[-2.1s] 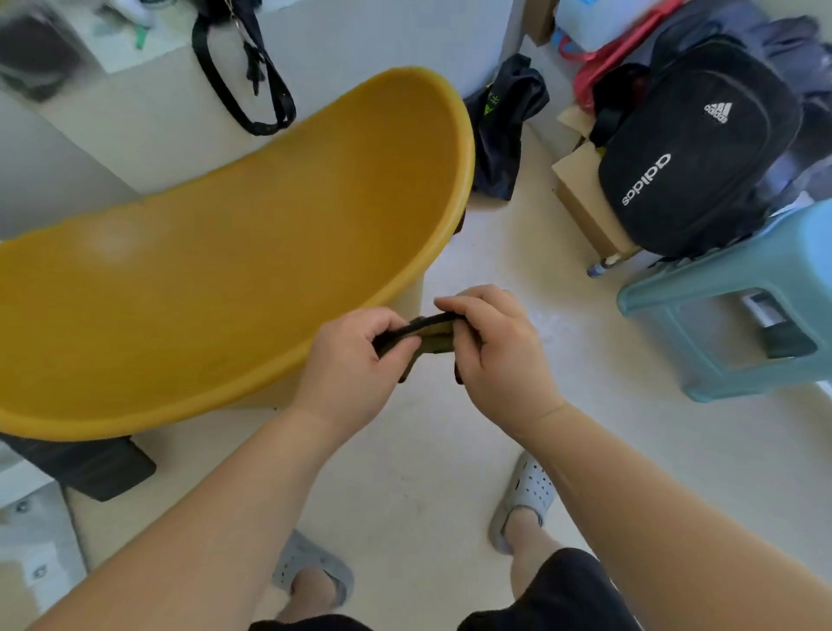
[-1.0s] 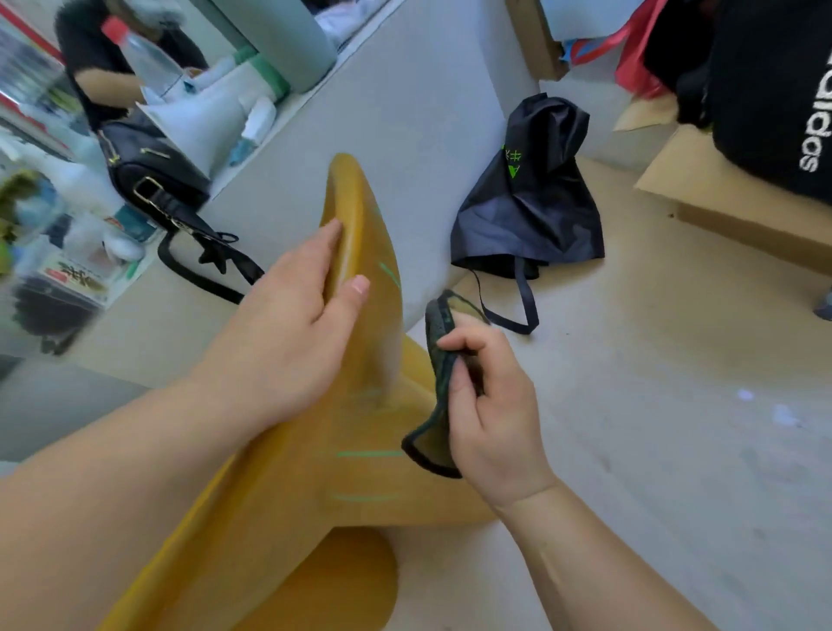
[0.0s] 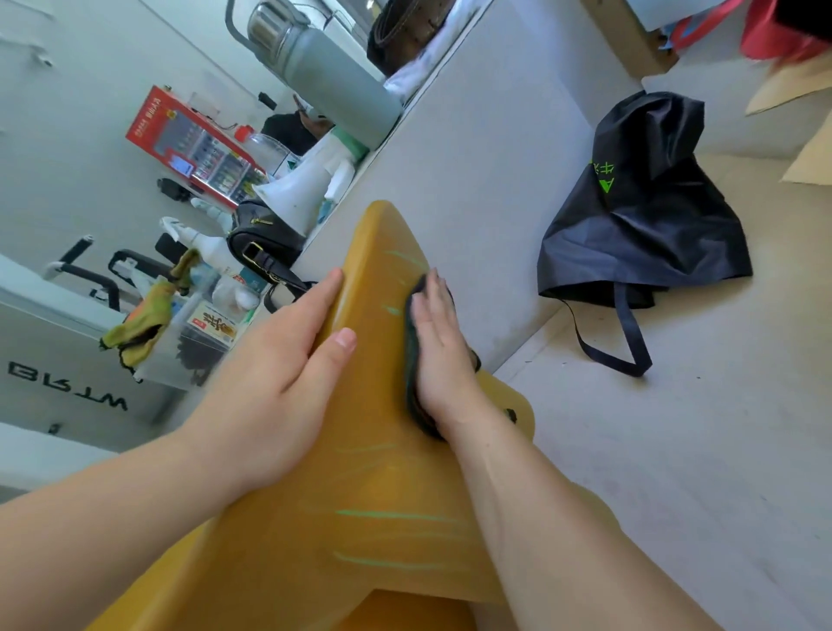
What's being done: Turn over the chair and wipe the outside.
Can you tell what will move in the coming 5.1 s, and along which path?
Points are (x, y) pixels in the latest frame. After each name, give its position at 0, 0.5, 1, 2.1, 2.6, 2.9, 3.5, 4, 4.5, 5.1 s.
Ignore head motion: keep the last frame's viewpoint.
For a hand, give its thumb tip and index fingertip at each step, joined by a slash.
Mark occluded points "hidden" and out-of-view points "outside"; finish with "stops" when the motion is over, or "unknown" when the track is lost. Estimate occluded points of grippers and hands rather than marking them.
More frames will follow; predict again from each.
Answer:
yellow plastic chair: (358, 475) (360, 469) (347, 479) (343, 507) (341, 505) (341, 500) (341, 498) (327, 549) (324, 532) (313, 551)
green cloth with black trim: (426, 358) (444, 403) (450, 432) (456, 523) (446, 467) (470, 437) (449, 428) (428, 473) (407, 426) (394, 524)
left hand: (346, 329)/(344, 258) (346, 330)/(347, 255) (342, 326)/(346, 256) (330, 332)/(344, 288) (320, 341)/(341, 296) (332, 344)/(347, 295) (339, 350)/(347, 297) (273, 500)/(298, 415) (267, 439)/(282, 379) (278, 413)/(291, 364)
right hand: (414, 290)/(434, 265) (427, 342)/(449, 313) (407, 365)/(441, 323) (426, 448)/(454, 397) (436, 399)/(455, 357) (400, 385)/(420, 317) (382, 377)/(402, 308) (409, 404)/(429, 370) (358, 370)/(376, 326) (350, 469)/(383, 405)

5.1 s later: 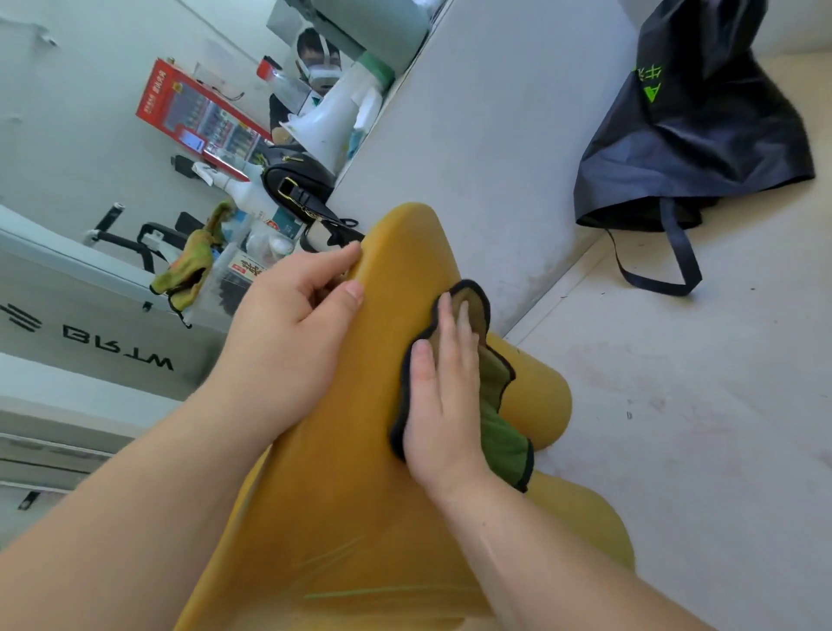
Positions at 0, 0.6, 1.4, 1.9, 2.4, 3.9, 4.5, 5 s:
yellow plastic chair: (364, 468) (356, 477) (380, 423) (386, 449) (379, 547) (378, 525) (365, 469) (371, 515)
green cloth with black trim: (465, 390) (457, 439) (481, 325) (487, 356) (505, 374) (511, 374) (480, 437) (486, 357)
left hand: (353, 277)/(360, 234) (351, 284)/(357, 225) (396, 211)/(382, 231) (404, 230)/(403, 225) (398, 338)/(402, 267) (420, 313)/(442, 269) (438, 182)/(425, 178) (338, 395)/(342, 302)
right hand: (422, 336)/(445, 286) (432, 368)/(464, 330) (428, 272)/(439, 234) (430, 317)/(442, 260) (465, 323)/(477, 276) (466, 313)/(475, 282) (421, 399)/(455, 331) (442, 310)/(455, 266)

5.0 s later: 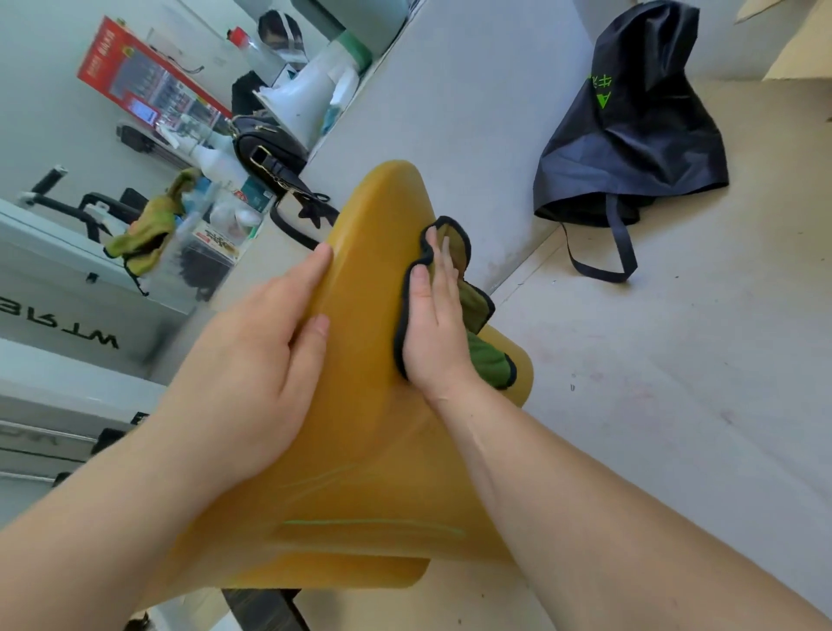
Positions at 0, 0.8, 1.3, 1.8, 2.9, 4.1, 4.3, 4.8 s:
yellow plastic chair: (358, 416) (389, 371) (383, 347) (396, 331) (394, 335) (389, 350) (388, 348) (400, 346)
green cloth with black trim: (455, 310) (494, 267) (476, 223) (576, 352) (577, 389) (561, 364) (505, 308) (532, 314)
left hand: (333, 310)/(336, 235) (419, 115)/(417, 119) (394, 192)/(384, 109) (408, 141)/(409, 83) (367, 218)/(372, 148) stops
right hand: (418, 263)/(431, 228) (443, 233)/(455, 183) (439, 188)/(447, 144) (546, 315)/(551, 292) (567, 349)/(579, 340) (528, 314)/(541, 293) (457, 277)/(474, 237) (492, 261)/(495, 241)

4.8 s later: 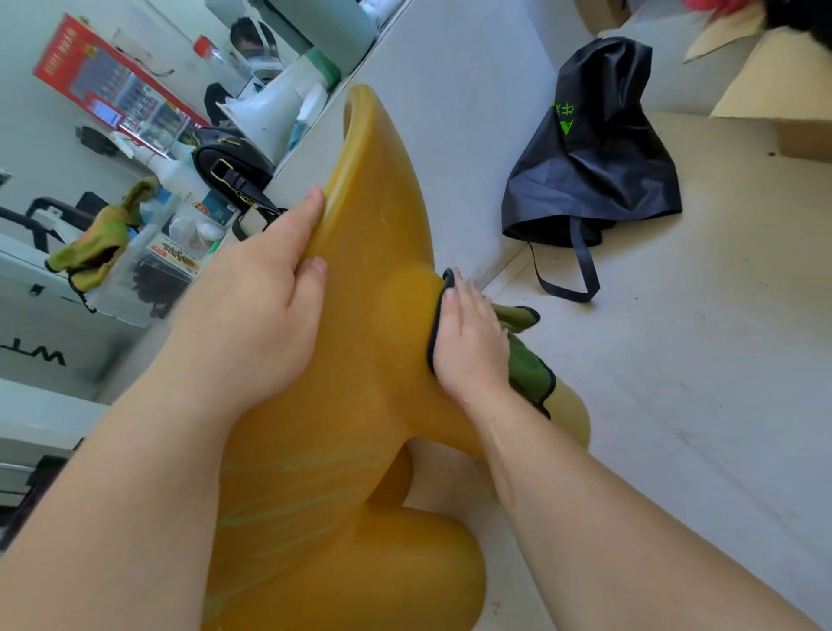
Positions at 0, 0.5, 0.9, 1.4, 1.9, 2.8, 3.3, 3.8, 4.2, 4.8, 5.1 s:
yellow plastic chair: (351, 384) (341, 383) (333, 397) (328, 406) (320, 433) (335, 444) (316, 487) (314, 469) (317, 432) (348, 387) (346, 364)
green cloth with black trim: (494, 341) (457, 289) (434, 361) (418, 267) (419, 247) (452, 334) (461, 393) (432, 321) (425, 344) (439, 231) (452, 266)
left hand: (317, 254)/(318, 178) (316, 254)/(317, 178) (316, 255)/(317, 179) (317, 261)/(317, 180) (296, 325)/(302, 235) (347, 239)/(339, 155) (310, 324)/(316, 228) (312, 323)/(313, 227) (333, 236)/(330, 167) (353, 188)/(347, 134) (369, 121)/(374, 127)
right hand: (453, 288)/(458, 265) (412, 240)/(422, 202) (371, 345)/(389, 284) (356, 238)/(378, 177) (377, 199)/(390, 141) (409, 278)/(430, 234) (416, 345)/(437, 302) (417, 262)/(424, 235) (365, 299)/(390, 237) (394, 195)/(396, 156) (401, 250)/(411, 198)

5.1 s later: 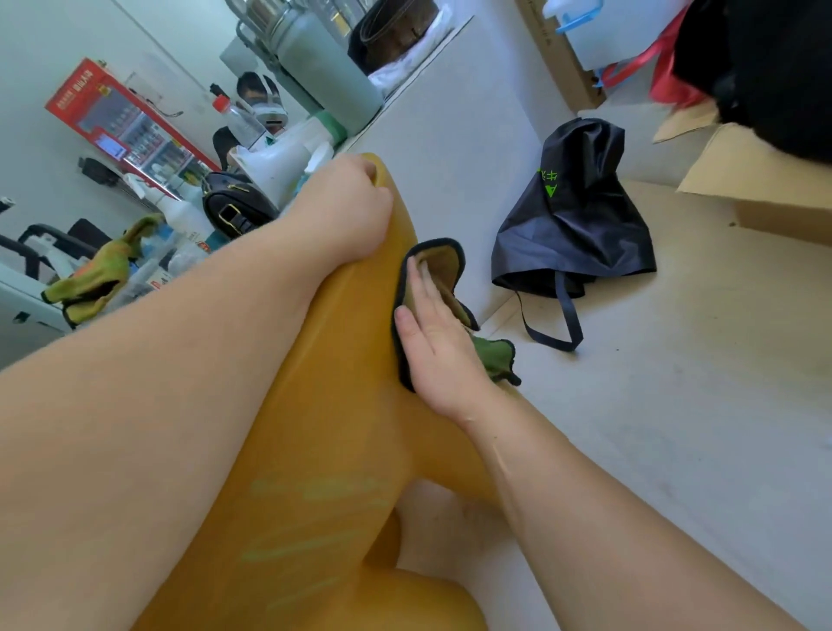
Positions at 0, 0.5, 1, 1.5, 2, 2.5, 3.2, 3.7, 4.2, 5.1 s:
yellow plastic chair: (345, 410) (328, 456) (330, 441) (320, 471) (335, 463) outside outside (256, 621) (257, 621) (279, 622)
green cloth with black trim: (449, 319) (492, 397) (481, 358) (468, 373) (459, 382) (412, 447) (362, 522) (433, 503) (394, 518) (408, 535)
left hand: (379, 189)/(384, 196) (327, 319)/(327, 243) (318, 354)/(325, 264) (309, 358)/(314, 272) (278, 402)/(300, 327) (204, 513)/(229, 423) outside/(118, 610) (172, 566)/(193, 494) (169, 570)/(190, 499) (166, 572)/(188, 504)
right hand: (402, 303)/(413, 255) (443, 375)/(466, 332) (444, 337)/(455, 294) (426, 350)/(439, 303) (425, 364)/(436, 319) (344, 414)/(391, 354) (278, 503)/(323, 399) (369, 464)/(401, 415) (345, 486)/(374, 429) (393, 507)/(419, 457)

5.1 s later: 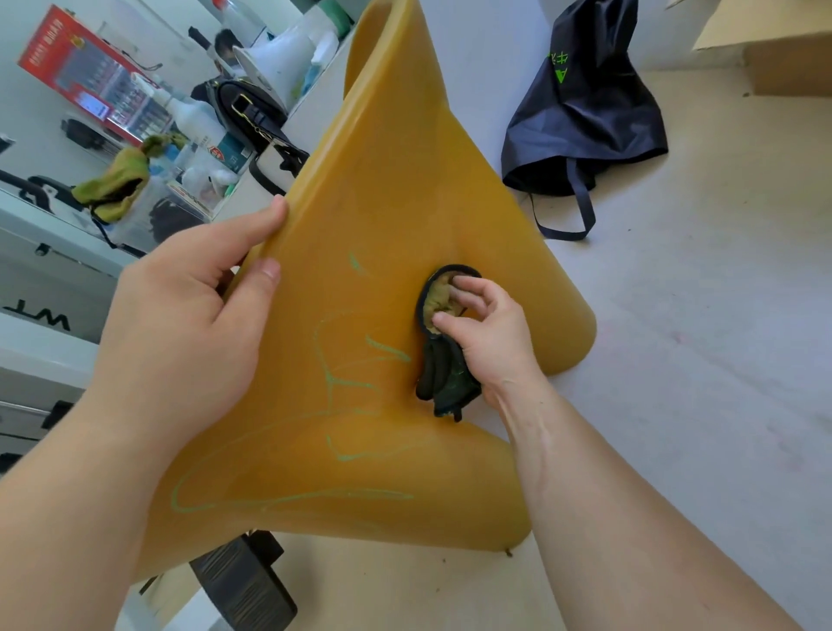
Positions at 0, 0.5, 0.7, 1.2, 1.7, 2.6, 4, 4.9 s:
yellow plastic chair: (364, 312) (375, 296) (366, 298) (340, 310) (339, 309) (349, 319) (299, 381) (344, 355)
green cloth with black trim: (449, 342) (457, 299) (417, 270) (406, 312) (407, 367) (392, 439) (426, 471) (466, 499)
left hand: (270, 257)/(284, 194) (268, 261)/(279, 197) (266, 263)/(276, 196) (267, 262)/(280, 195) (270, 257)/(283, 193) (268, 267)/(278, 200) (161, 419)/(165, 347) (269, 354)/(216, 260)
right hand: (434, 316)/(454, 278) (416, 280)/(444, 238) (361, 254)/(394, 198) (348, 279)/(388, 227) (366, 316)/(417, 278) (326, 423)/(372, 364) (386, 442)/(412, 388) (424, 473)/(457, 443)

